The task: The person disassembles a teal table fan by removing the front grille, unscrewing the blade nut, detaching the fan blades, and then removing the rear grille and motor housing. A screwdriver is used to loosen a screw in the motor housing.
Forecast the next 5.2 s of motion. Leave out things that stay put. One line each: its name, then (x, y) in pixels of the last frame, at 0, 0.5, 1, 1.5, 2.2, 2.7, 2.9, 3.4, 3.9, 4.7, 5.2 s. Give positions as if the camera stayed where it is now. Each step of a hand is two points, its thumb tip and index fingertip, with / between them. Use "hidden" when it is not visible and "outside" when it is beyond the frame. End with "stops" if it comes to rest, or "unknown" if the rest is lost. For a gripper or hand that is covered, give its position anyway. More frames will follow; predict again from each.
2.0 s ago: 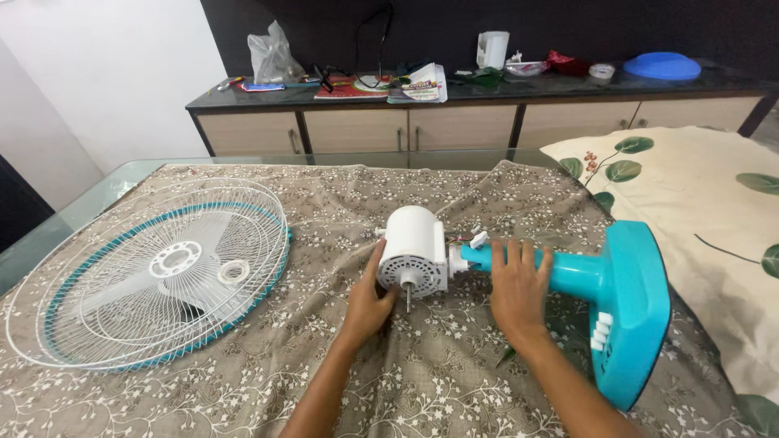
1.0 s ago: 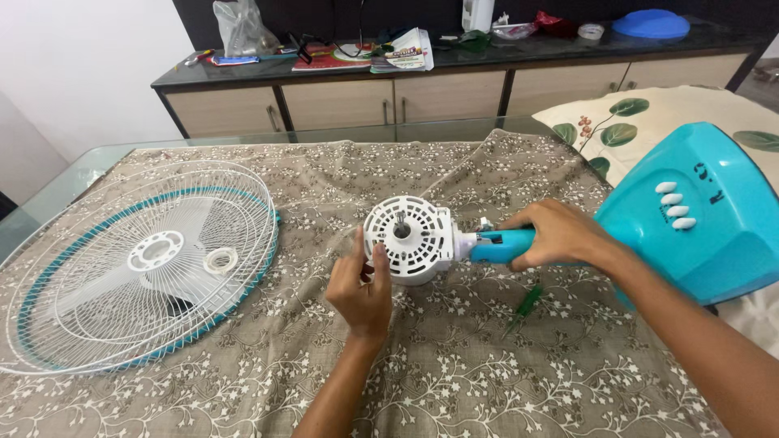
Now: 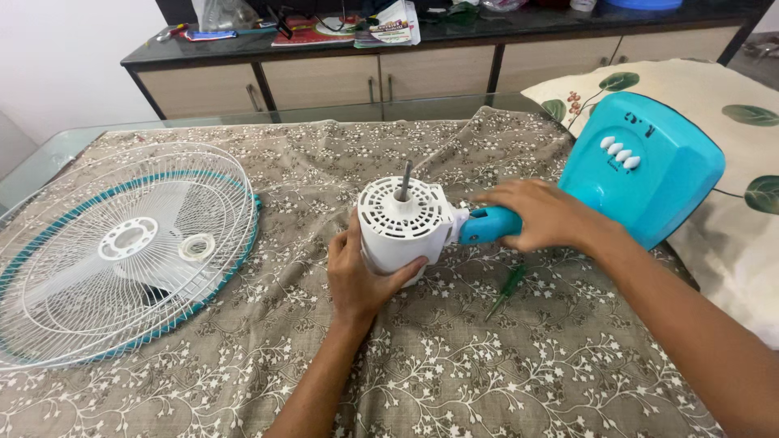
teal table fan body with white motor housing: (505, 223) (512, 222) (502, 226) (487, 217) (468, 224) (468, 222) (472, 222) (469, 225) (544, 204) (472, 226) (543, 205)
green screwdriver: (508, 288) (491, 296) (448, 195) (404, 157) (383, 159) (385, 160) (392, 164) (392, 172) (386, 170) (380, 175) (378, 170)
right hand: (508, 244)/(478, 208) (516, 296)/(504, 280) (474, 206)/(468, 188) (426, 165)/(427, 158) (405, 173)/(411, 163) (407, 175)/(413, 164) (415, 182)/(419, 166) (420, 192)/(406, 167) (402, 189)/(390, 154) (406, 182)/(398, 154) (401, 180)/(399, 151)

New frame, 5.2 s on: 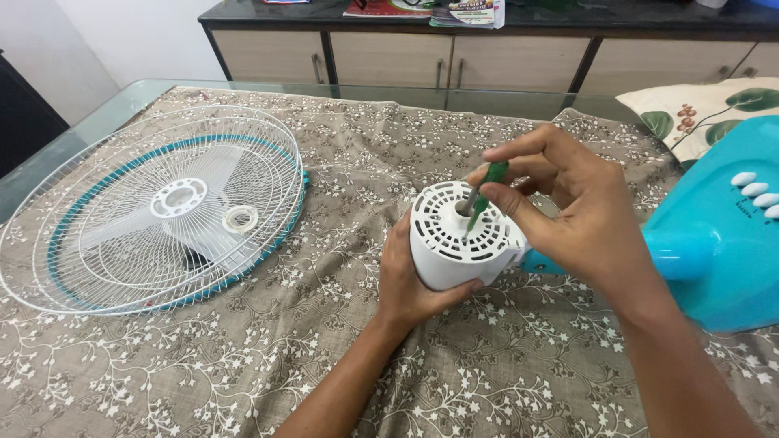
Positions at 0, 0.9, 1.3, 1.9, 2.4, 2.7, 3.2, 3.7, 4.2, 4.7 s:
teal table fan body with white motor housing: (663, 255) (661, 252) (665, 251) (664, 252) (648, 253) (649, 255) (563, 263) (645, 255) (562, 263) (644, 255)
right hand: (484, 196)/(488, 159) (491, 184)/(491, 159) (486, 196)/(495, 172) (491, 186)/(499, 160) (477, 194)/(499, 165) (486, 183)/(510, 168) (502, 188)/(507, 146) (481, 191)/(501, 172) (497, 187)/(497, 162) (482, 190)/(497, 170)

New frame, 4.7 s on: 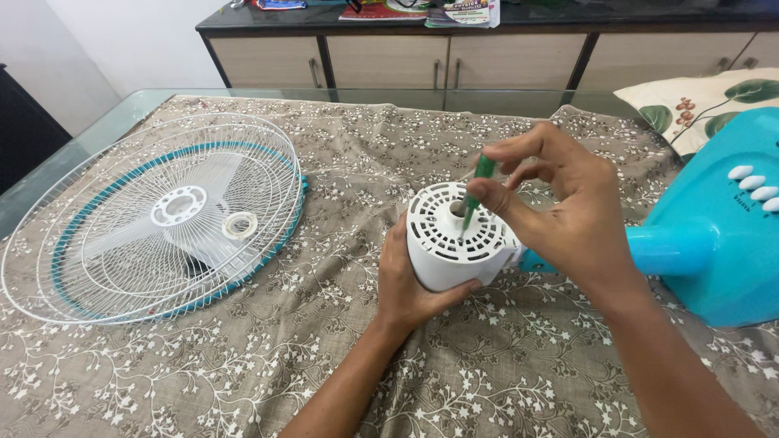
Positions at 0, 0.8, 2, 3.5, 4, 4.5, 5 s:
teal table fan body with white motor housing: (643, 249) (567, 260) (644, 252) (557, 261) stops
right hand: (476, 189)/(491, 168) (502, 178)/(513, 155) (483, 186)/(487, 165) (492, 176)/(516, 150) (502, 185)/(491, 162) (490, 181)/(508, 155) (491, 190)/(494, 168)

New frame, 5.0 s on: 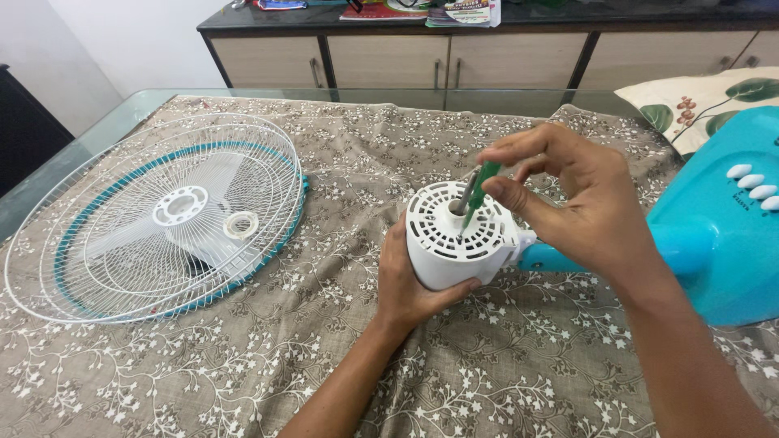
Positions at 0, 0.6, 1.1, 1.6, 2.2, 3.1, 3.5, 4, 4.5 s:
teal table fan body with white motor housing: (562, 260) (567, 257) (560, 258) (566, 260) (638, 248) (558, 259) (558, 259) (661, 248) (637, 249)
right hand: (490, 188)/(492, 166) (500, 183)/(504, 148) (486, 177)/(503, 154) (504, 172)/(499, 139) (481, 175)/(493, 153) (492, 173)/(498, 156) (499, 172)/(490, 151) (479, 242)/(459, 219) (471, 243)/(458, 230)

